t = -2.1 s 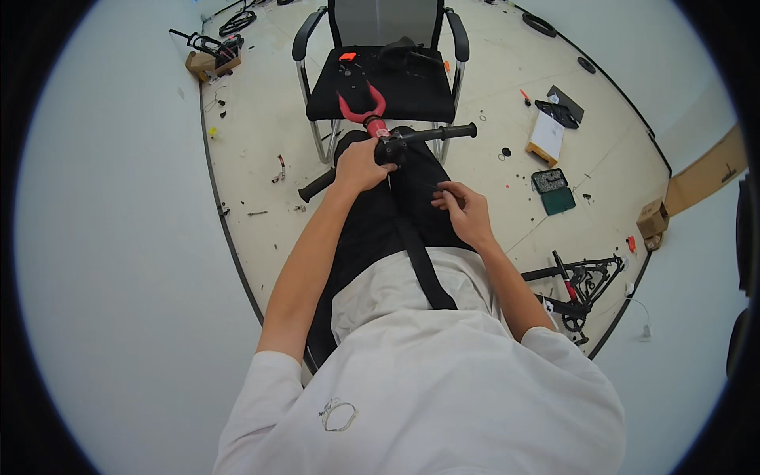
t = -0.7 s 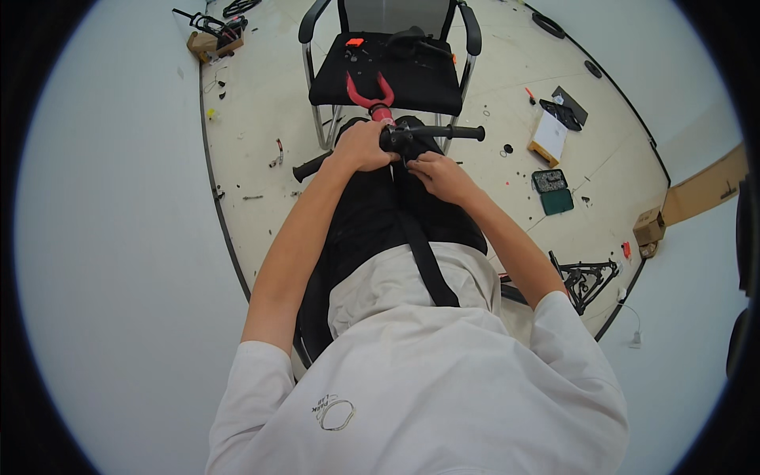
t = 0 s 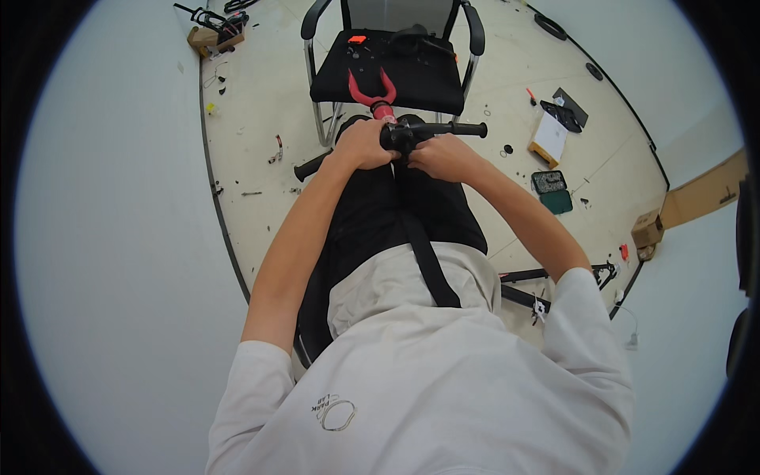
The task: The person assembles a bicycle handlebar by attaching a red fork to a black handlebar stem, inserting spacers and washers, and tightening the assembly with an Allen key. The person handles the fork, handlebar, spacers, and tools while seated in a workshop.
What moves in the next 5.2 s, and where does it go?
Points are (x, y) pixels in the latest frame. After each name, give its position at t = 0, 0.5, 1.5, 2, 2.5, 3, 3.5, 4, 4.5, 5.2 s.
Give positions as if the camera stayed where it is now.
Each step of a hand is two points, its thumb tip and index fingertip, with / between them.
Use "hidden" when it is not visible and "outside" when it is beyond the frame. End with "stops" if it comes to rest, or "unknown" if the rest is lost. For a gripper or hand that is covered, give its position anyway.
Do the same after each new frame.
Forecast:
red bike frame and fork with black handlebar: (386, 116) (386, 114) (387, 114) (387, 113) (387, 113) (389, 114) (384, 110) (404, 120) (407, 129) (410, 133)
black Allen key: (408, 158) (414, 159) (416, 154) (417, 157) (415, 158) (414, 162) (406, 158) (440, 171) (434, 187) (435, 180)
left hand: (397, 155)/(385, 136) (396, 155)/(385, 139) (399, 155)/(385, 135) (399, 154)/(388, 133) (397, 154)/(391, 130) (399, 152)/(388, 135) (389, 150)/(377, 135) (420, 158)/(405, 147) (420, 167)/(402, 162) (409, 110)/(400, 126)
right hand: (416, 165)/(422, 163) (419, 163)/(432, 164) (426, 163)/(439, 153) (424, 166)/(441, 159) (421, 163)/(431, 160) (417, 167)/(432, 168) (410, 163)/(424, 163) (441, 176)/(450, 166) (433, 177)/(443, 188) (437, 175)/(428, 184)

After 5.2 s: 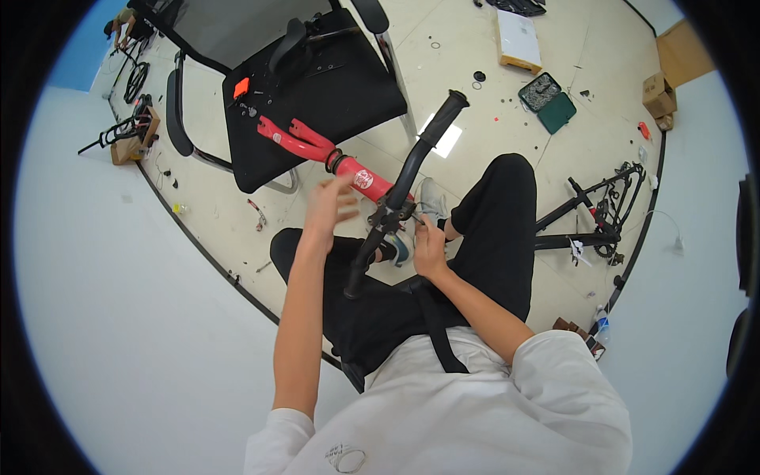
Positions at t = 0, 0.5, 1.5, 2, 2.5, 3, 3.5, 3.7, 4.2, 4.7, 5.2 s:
red bike frame and fork with black handlebar: (366, 180) (377, 183) (385, 199) (397, 212) (373, 170) (360, 181) (359, 180) (362, 178) (354, 160) stops
black Allen key: (420, 222) (419, 222) (426, 250) (456, 241) (434, 195) (413, 210) (405, 219) (410, 215) (415, 196) (423, 192) (412, 198)
left hand: (348, 176)/(351, 184) (363, 158)/(354, 163) (320, 119)/(318, 128) (295, 160)/(297, 179) (283, 137)/(286, 150) (289, 144)/(277, 157) (289, 143)/(276, 155) (292, 143)/(277, 155) (375, 224)/(346, 211) (383, 227)/(366, 232) (374, 235)/(359, 238)
right hand: (420, 222)/(415, 225) (422, 226)/(411, 240) (440, 243)/(430, 264) (450, 241)/(451, 233) (426, 204)/(435, 186) (404, 207)/(422, 198) (396, 216)/(396, 225) (397, 216)/(400, 220) (406, 194)/(412, 208) (407, 194)/(422, 198) (407, 197)/(411, 219)

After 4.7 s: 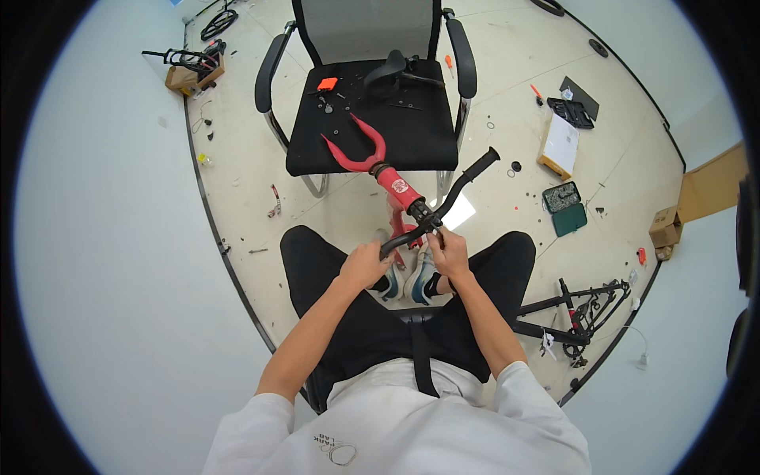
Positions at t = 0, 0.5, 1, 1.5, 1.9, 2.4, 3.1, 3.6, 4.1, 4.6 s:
red bike frame and fork with black handlebar: (400, 188) (395, 191) (412, 183) (394, 192) (402, 188) (394, 193) (413, 177) (398, 186) (427, 208) (431, 220)
black Allen key: (441, 239) (429, 241) (448, 230) (429, 241) (439, 236) (430, 242) (442, 232) (434, 236) (466, 254) (471, 260)
left hand: (396, 255)/(378, 254) (384, 259)/(368, 257) (405, 255)/(378, 247) (367, 206)/(363, 212) (380, 184)/(363, 175) (388, 260)/(375, 256) (382, 245)/(376, 231) (384, 261)/(370, 254) (415, 282)/(403, 271) (421, 293)/(409, 284)
right hand: (428, 235)/(437, 244) (426, 238)/(421, 258) (449, 232)/(432, 255) (423, 243)/(422, 246) (437, 238)/(426, 258) (425, 243)/(425, 251) (445, 230)/(425, 256) (432, 237)/(425, 260) (465, 253)/(453, 277) (475, 262)/(479, 275)

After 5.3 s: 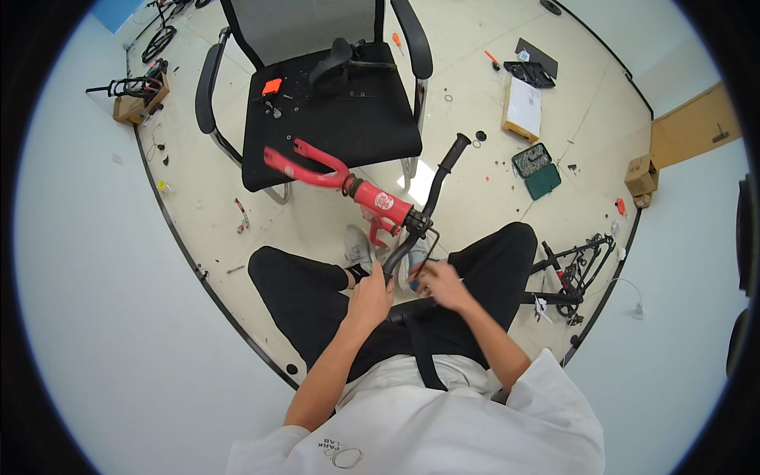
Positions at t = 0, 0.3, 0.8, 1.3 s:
black Allen key: (430, 251) (452, 218) (440, 213) (431, 256)
right hand: (422, 277)/(413, 264) (491, 193)/(487, 159) (459, 205)/(450, 190) (409, 277)/(416, 297)

